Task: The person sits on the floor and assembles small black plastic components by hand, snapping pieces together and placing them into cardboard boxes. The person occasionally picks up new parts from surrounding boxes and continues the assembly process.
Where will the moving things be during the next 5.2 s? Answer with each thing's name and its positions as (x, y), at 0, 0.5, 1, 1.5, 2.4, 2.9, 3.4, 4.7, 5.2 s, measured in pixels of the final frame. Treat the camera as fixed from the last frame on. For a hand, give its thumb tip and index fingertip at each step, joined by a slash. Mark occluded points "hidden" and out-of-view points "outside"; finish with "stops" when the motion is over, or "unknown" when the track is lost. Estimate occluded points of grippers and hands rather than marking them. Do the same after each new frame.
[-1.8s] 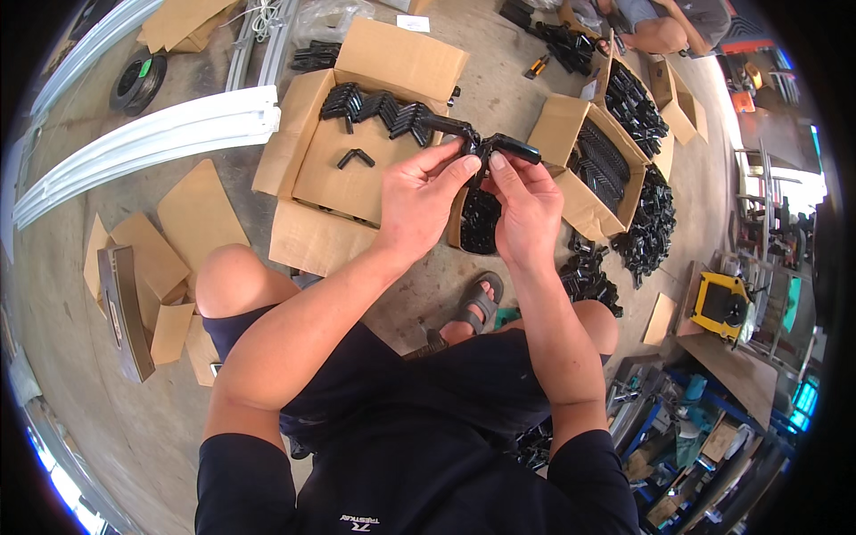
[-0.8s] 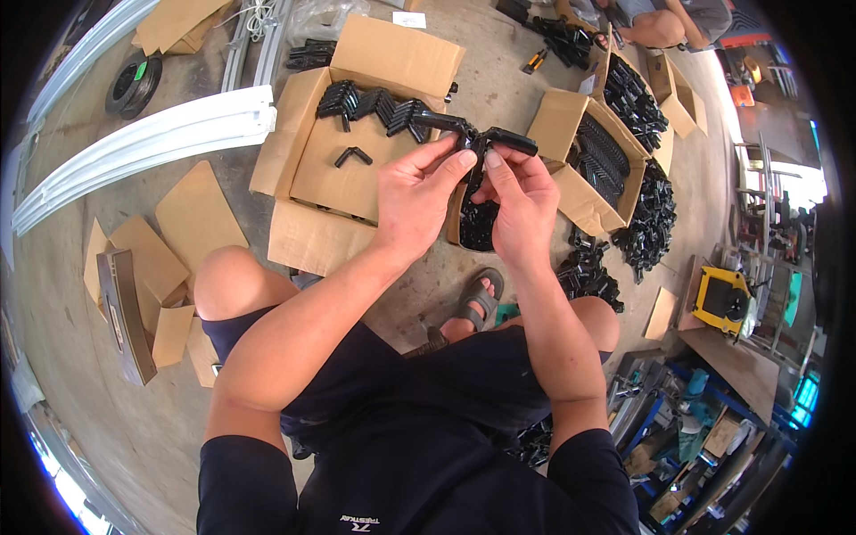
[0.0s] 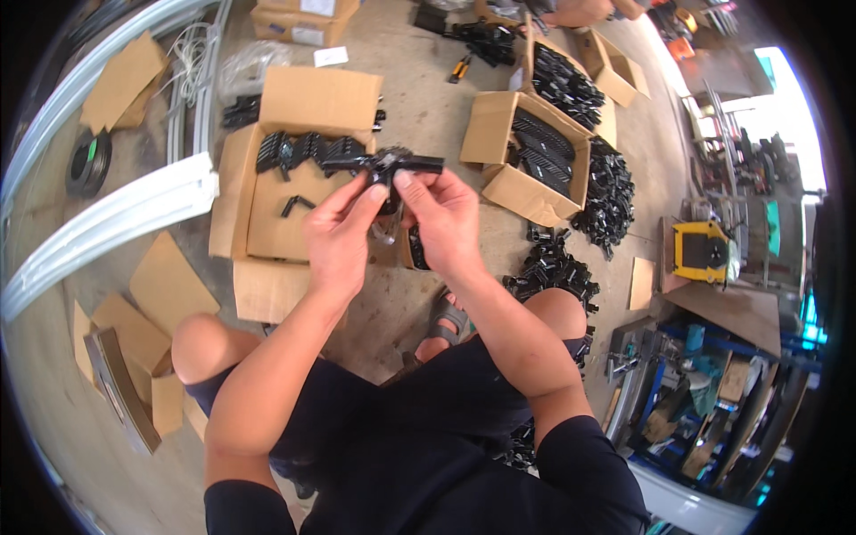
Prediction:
black T-shaped joint assembly: (387, 170) (383, 175) (380, 171) (390, 214) (304, 416) (314, 392) (344, 381) (360, 380) (345, 346)
left hand: (374, 190)/(372, 170) (366, 192)/(369, 172) (360, 186)/(368, 169) (360, 215)/(397, 209) (292, 419)/(292, 379) (308, 404)/(315, 374) (334, 389)/(343, 367) (356, 386)/(361, 361) (337, 351)/(343, 335)
right hand: (400, 178)/(400, 178) (398, 181)/(396, 179) (448, 176)/(437, 158) (410, 230)/(411, 192) (348, 436)/(343, 393) (427, 382)/(409, 346) (435, 450)/(430, 431) (386, 401)/(384, 374) (434, 425)/(412, 421)

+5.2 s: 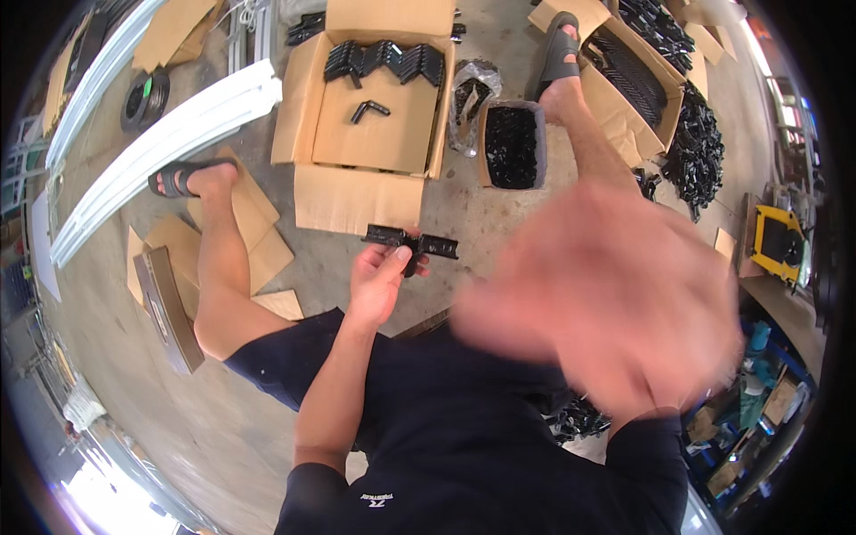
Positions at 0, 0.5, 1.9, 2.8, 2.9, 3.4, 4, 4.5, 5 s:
black T-shaped joint assembly: (413, 246) (431, 247) (361, 182) (347, 137) (352, 97) (365, 105) (368, 107) stops
left hand: (403, 251)/(413, 235) (422, 248)/(432, 238) (391, 184)/(376, 205) (369, 132)/(340, 153) (372, 95)/(350, 115) (377, 98)/(370, 102) stops
right hand: (517, 313)/(487, 288) (634, 174)/(621, 130) (456, 7)/outside (423, 119)/(430, 97) (422, 115)/(428, 95) outside outside outside outside

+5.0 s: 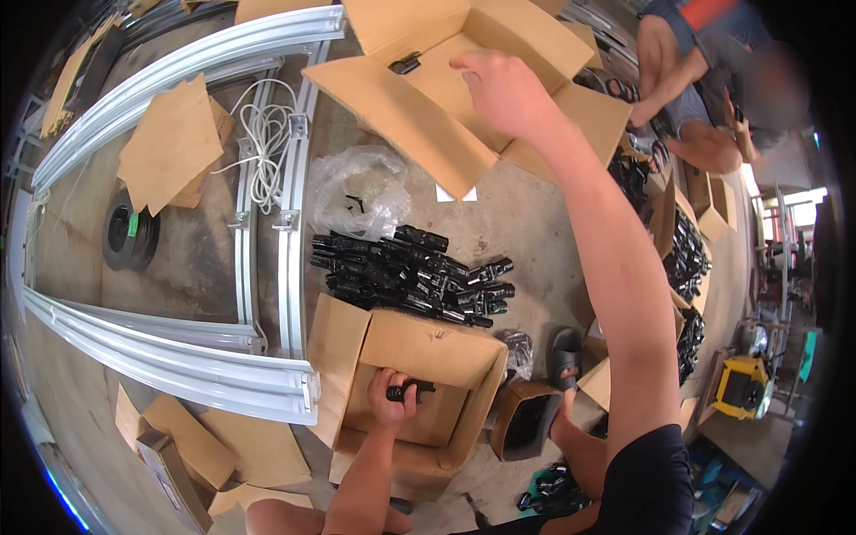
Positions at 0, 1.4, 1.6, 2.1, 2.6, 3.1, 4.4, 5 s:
square cardboard divider sheet: (441, 78) (441, 78) (441, 78) (465, 85) (467, 88) outside (226, 258) (226, 258)
stack of black joint halves: hidden hidden hidden hidden hidden (396, 73) (434, 87) (449, 71)
right hand: (469, 91)/(455, 77) (525, 239)/(520, 225) (499, 94)/(498, 85) (464, 121)/(474, 108) (474, 137)/(466, 129) outside (424, 117)/(395, 90) (429, 95)/(422, 85)

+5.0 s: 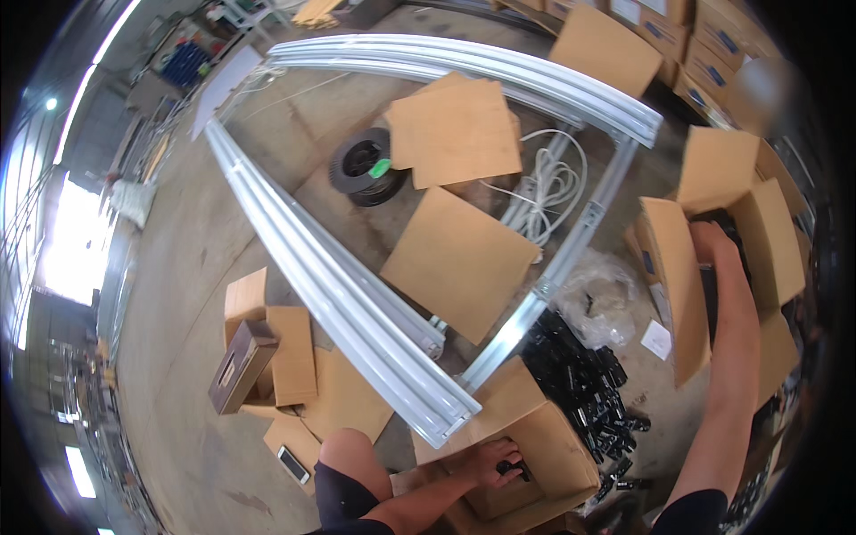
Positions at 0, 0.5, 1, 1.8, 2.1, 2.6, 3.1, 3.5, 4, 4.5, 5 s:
black T-shaped joint assembly: (508, 467) (515, 469) (509, 466) (507, 469) (505, 469) (503, 472) (501, 471) (506, 470) (501, 469) (499, 457) outside
cardboard box of L-shaped parts: (515, 455) (515, 455) (515, 455) (515, 455) (515, 455) (515, 455) (515, 455) (515, 455) (515, 455) (515, 455) (501, 469)
stack of black joint halves: (709, 234) (728, 258) (754, 300) (618, 503) stops
stack of black joint halves: hidden hidden hidden hidden hidden (712, 296) (708, 290) (715, 301) (677, 416) (626, 498) (625, 504)
left hand: (517, 470)/(518, 459) (520, 474)/(522, 460) (523, 468)/(520, 459) (518, 471)/(516, 461) (517, 471)/(513, 462) (516, 472)/(513, 462) (516, 473)/(514, 462) (517, 473)/(515, 463) (516, 471)/(512, 461) (511, 451)/(498, 454) (347, 522)/outside
right hand: (687, 248)/(685, 232) (700, 251)/(701, 234) (745, 284)/(757, 278) (622, 495)/(645, 488) (741, 338)/(737, 321) (686, 289)/(688, 258) (691, 299)/(686, 275) (701, 312)/(704, 292) (728, 393)/(742, 378) (615, 503)/(626, 502) (512, 498)/(535, 488)

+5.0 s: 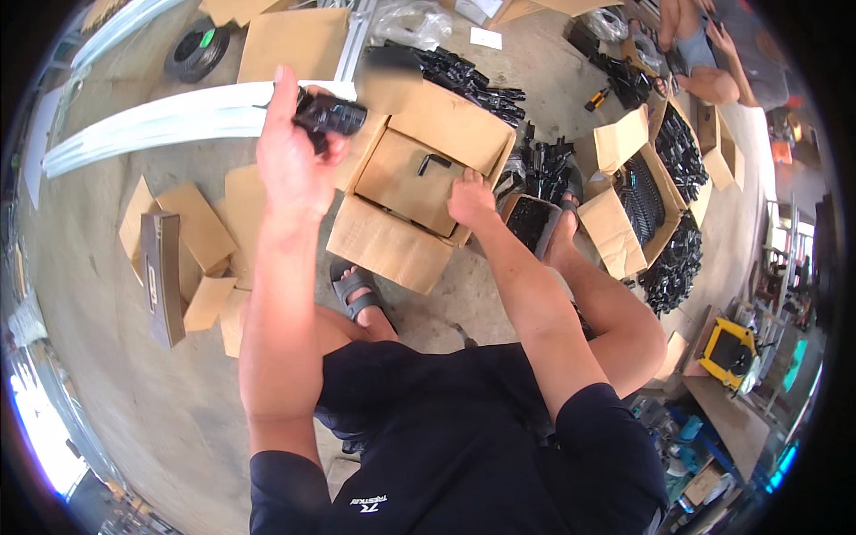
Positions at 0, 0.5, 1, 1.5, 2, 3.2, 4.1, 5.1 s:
black T-shaped joint assembly: (318, 115) (318, 91) (451, 90) (560, 265) (463, 195) (495, 202) (499, 260) (513, 351)
black joint half shell: hidden hidden hidden hidden hidden (572, 160) (506, 259) (519, 350)
cardboard box of L-shaped parts: (417, 177) (438, 169) (426, 165) stops
left hand: (276, 72)/(318, 103) (283, 60)/(335, 81) (471, 94)/(488, 110) (554, 272)/(571, 254) (445, 204)/(456, 189) (488, 180)/(497, 176) (497, 259)/(501, 249) (494, 361)/(516, 341)
right hand: (447, 192)/(459, 175) (484, 122)/(501, 99) (553, 110)/(520, 81) (603, 291)/(593, 260) (597, 193)/(587, 188) (559, 174)/(560, 165) (495, 286)/(518, 238) (540, 362)/(515, 324)

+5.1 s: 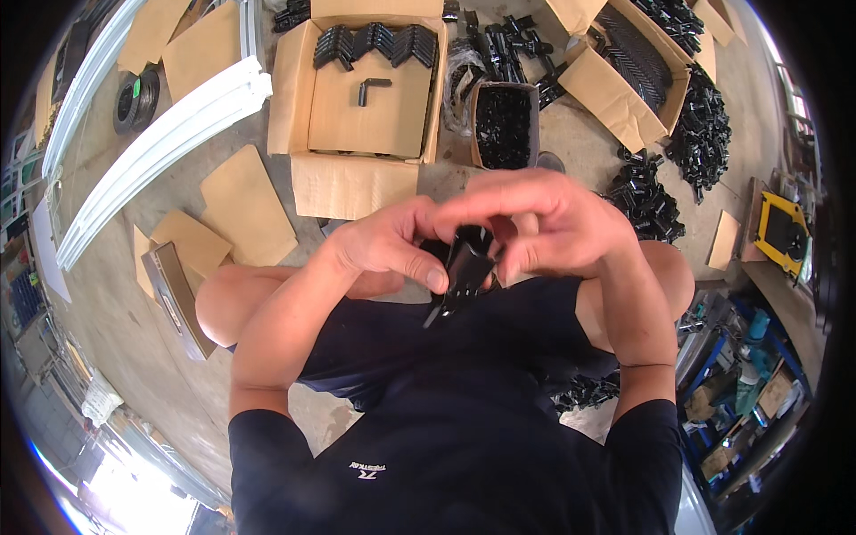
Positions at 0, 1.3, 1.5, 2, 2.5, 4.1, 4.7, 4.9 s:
black T-shaped joint assembly: (461, 269) (448, 182) (453, 263) (476, 267) (468, 169) (438, 160) (474, 166) (460, 157)
black joint half shell: (471, 266) (456, 179) (462, 259) (486, 265) (482, 164) (444, 156) (482, 159) (469, 156)
left hand: (438, 289)/(482, 254) (442, 184)/(458, 170) (435, 267)/(470, 253) (457, 238)/(490, 191) (456, 195)/(460, 151) (434, 170)/(438, 150) (478, 184)/(474, 161) (455, 148)/(452, 132)
right hand: (494, 281)/(445, 230) (467, 217)/(460, 153) (490, 262)/(454, 185) (508, 308)/(490, 232) (470, 195)/(470, 137) (537, 112)/(525, 79) (510, 247)/(510, 246) (509, 253)/(510, 253)

